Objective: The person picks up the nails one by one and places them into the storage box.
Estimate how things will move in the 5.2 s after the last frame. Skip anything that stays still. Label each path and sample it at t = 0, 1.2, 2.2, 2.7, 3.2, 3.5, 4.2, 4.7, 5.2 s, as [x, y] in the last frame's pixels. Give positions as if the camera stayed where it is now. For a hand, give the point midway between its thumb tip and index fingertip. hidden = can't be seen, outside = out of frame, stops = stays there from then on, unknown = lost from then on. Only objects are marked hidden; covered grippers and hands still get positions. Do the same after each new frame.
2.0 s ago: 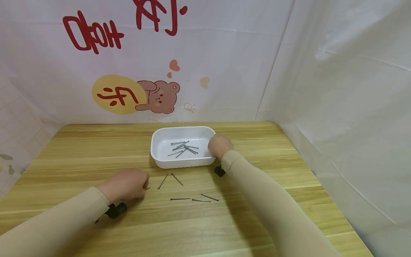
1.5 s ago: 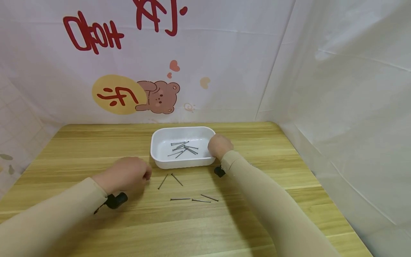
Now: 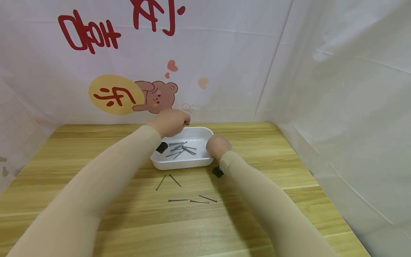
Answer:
left hand: [185, 127] [189, 141] [191, 144] [191, 144] [191, 144] [192, 144] [192, 144] [190, 144] [189, 135]

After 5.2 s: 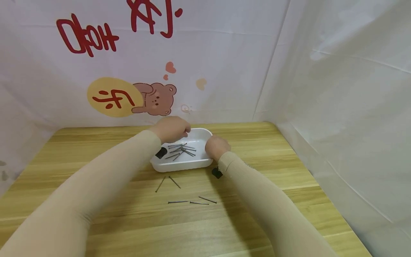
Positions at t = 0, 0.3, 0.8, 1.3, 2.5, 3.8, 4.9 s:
thin dark metal nail: [161, 184] [161, 184] [161, 184] [162, 183] [162, 184] [162, 185] [170, 153]
left hand: [188, 136] [179, 144] [158, 176] [158, 186] [155, 185] [155, 188] [167, 157]

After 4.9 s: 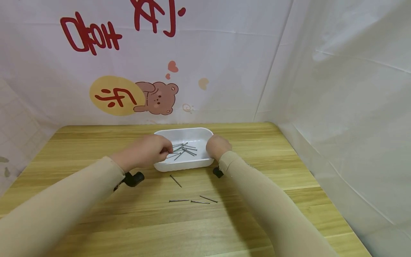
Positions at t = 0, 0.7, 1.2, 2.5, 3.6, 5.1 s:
thin dark metal nail: [172, 152] [182, 132] [187, 136] hidden hidden hidden
left hand: [168, 155] [180, 134] [184, 137] [183, 144] [184, 144] [188, 155]

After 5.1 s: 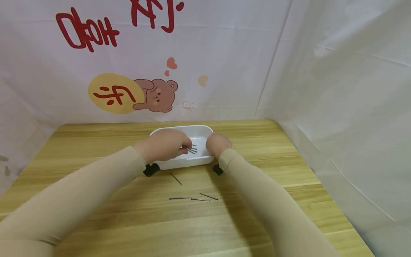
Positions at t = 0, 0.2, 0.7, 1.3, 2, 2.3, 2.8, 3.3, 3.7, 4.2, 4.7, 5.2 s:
thin dark metal nail: [176, 179] [176, 179] [177, 180] [178, 182] [183, 178] [193, 144] [203, 132] [203, 140] [201, 140] [200, 141] [199, 144] [198, 144]
left hand: [188, 153] [183, 169] [172, 180] [172, 180] [179, 178] [189, 147] [199, 132] [203, 137] [200, 137] [198, 139] stops

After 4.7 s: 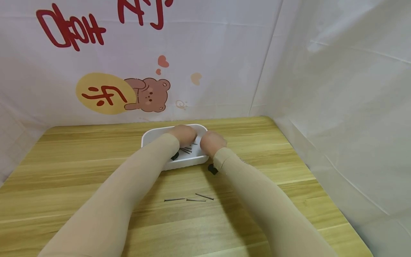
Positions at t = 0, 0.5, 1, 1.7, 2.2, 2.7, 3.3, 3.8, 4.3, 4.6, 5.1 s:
thin dark metal nail: [175, 199] [175, 199] [175, 199] [175, 199] [175, 199] [175, 199] [175, 199] [175, 199] [177, 199] [177, 200] [179, 187]
left hand: [192, 139] [191, 141] [191, 141] [191, 141] [190, 141] [192, 131] [180, 182] [171, 203] [172, 202] [172, 201] [173, 188]

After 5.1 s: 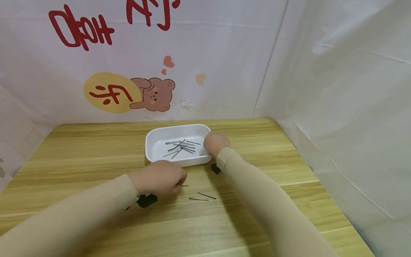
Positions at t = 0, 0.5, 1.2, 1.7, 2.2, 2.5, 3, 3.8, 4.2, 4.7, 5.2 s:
thin dark metal nail: [182, 186] [180, 137] [180, 140] hidden hidden hidden hidden hidden hidden hidden hidden
left hand: [177, 185] [176, 140] [178, 140] [176, 144] [175, 145] [176, 145] [175, 145] [175, 147] [181, 140] [190, 169] [190, 199]

